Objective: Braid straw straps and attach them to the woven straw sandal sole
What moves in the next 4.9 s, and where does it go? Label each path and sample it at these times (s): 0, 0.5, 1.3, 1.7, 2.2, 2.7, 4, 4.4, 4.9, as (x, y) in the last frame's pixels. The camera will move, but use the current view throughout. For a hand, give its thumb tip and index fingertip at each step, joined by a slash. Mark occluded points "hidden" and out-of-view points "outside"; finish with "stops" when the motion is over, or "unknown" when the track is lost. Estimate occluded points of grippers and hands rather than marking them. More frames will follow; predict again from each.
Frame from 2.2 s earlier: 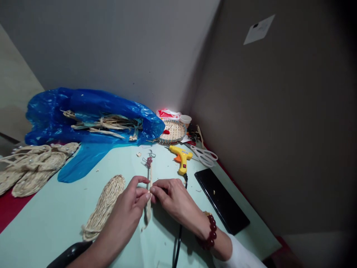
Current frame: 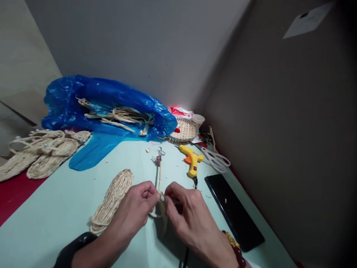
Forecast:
left hand: (165, 196)/(156, 201) (165, 193)/(159, 201) (165, 197)/(159, 205) (163, 201)/(158, 216) (166, 211)/(165, 223) (172, 197)/(162, 199) (164, 195)/(155, 197) (164, 201)/(158, 200) (157, 204)/(151, 216)
right hand: (166, 197)/(167, 208) (163, 222)/(157, 218) (162, 192)/(162, 200) (166, 194)/(160, 202) (163, 196)/(164, 198) (165, 196)/(159, 206) (163, 209)/(160, 201) (159, 201)/(160, 198) (163, 199)/(158, 206)

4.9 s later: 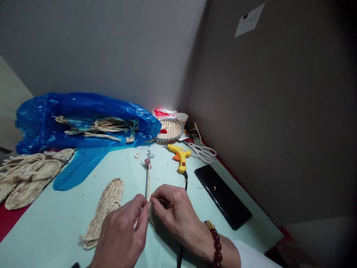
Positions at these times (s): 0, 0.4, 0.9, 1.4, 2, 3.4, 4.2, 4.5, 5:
braided straw strap: (150, 194) (148, 196) (152, 195) (149, 196) (148, 195) (153, 195) (152, 195) (155, 193) (154, 188)
left hand: (148, 205)/(145, 219) (150, 220)/(158, 225) (155, 194)/(154, 202) (156, 201)/(144, 215) (151, 200)/(145, 212) (149, 207)/(145, 220) (155, 226)/(161, 229) (152, 198)/(160, 190) (156, 190)/(160, 197)
right hand: (154, 200)/(150, 207) (149, 203)/(154, 217) (149, 201)/(149, 213) (155, 206)/(155, 215) (151, 223)/(151, 226) (156, 202)/(158, 207) (156, 205)/(156, 207) (160, 207)/(160, 211) (164, 196)/(163, 200)

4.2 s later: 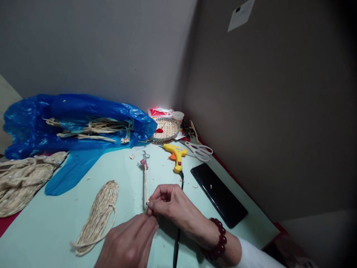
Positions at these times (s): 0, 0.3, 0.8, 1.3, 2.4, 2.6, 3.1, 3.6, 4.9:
braided straw strap: (147, 197) (148, 195) (148, 189) (141, 183) (148, 196) (150, 197) (146, 198) (143, 200) (147, 201)
left hand: (149, 229)/(156, 231) (145, 200)/(154, 192) (151, 191)/(155, 198) (148, 194)/(149, 206) (153, 202)/(148, 214) (152, 199)/(149, 214) (151, 202)/(145, 218) (149, 208)/(144, 217) (143, 224)/(150, 224)
right hand: (150, 207)/(150, 209) (155, 209)/(153, 213) (158, 197)/(158, 201) (154, 196)/(155, 201) (152, 205)/(157, 214) (157, 209)/(157, 221) (154, 224)/(148, 233) (145, 211)/(143, 208) (148, 210)/(149, 216)

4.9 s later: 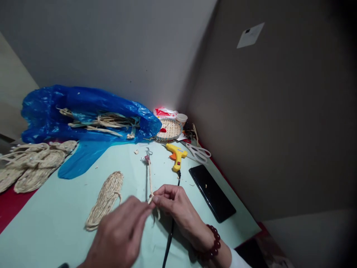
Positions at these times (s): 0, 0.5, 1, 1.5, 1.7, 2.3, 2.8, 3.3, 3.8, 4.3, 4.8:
left hand: (147, 209)/(152, 210) (154, 197)/(151, 193) (157, 191)/(156, 202) (160, 192)/(153, 201) (160, 190)/(152, 198) (159, 189)/(152, 196) (162, 188)/(158, 193) (165, 186)/(161, 190) (161, 188)/(158, 189) (164, 188)/(160, 192) (160, 192)/(155, 198)
right hand: (151, 198)/(152, 203) (155, 199)/(154, 206) (156, 197)/(154, 207) (161, 194)/(158, 200) (162, 199)/(155, 203) (167, 196)/(155, 194) (157, 193)/(160, 184) (165, 191)/(167, 190) (161, 196)/(155, 195) (162, 188)/(164, 198) (166, 182)/(166, 187)

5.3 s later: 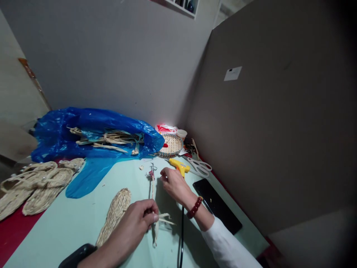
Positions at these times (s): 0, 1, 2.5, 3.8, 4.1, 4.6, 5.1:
braided straw strap: (154, 201) (153, 198) (153, 199) (150, 198) (151, 198) (148, 197) (140, 180)
left hand: (159, 215)/(158, 220) (154, 220)/(156, 221) (151, 221)/(157, 224) (147, 220)/(152, 226) (148, 219)/(152, 225) (144, 220)/(150, 227) (148, 194)/(144, 207)
right hand: (164, 178)/(160, 177) (149, 162)/(151, 161) (146, 173)/(149, 172) (147, 169)/(150, 174) (147, 168)/(149, 172) (147, 168)/(147, 171) (142, 175)/(145, 167)

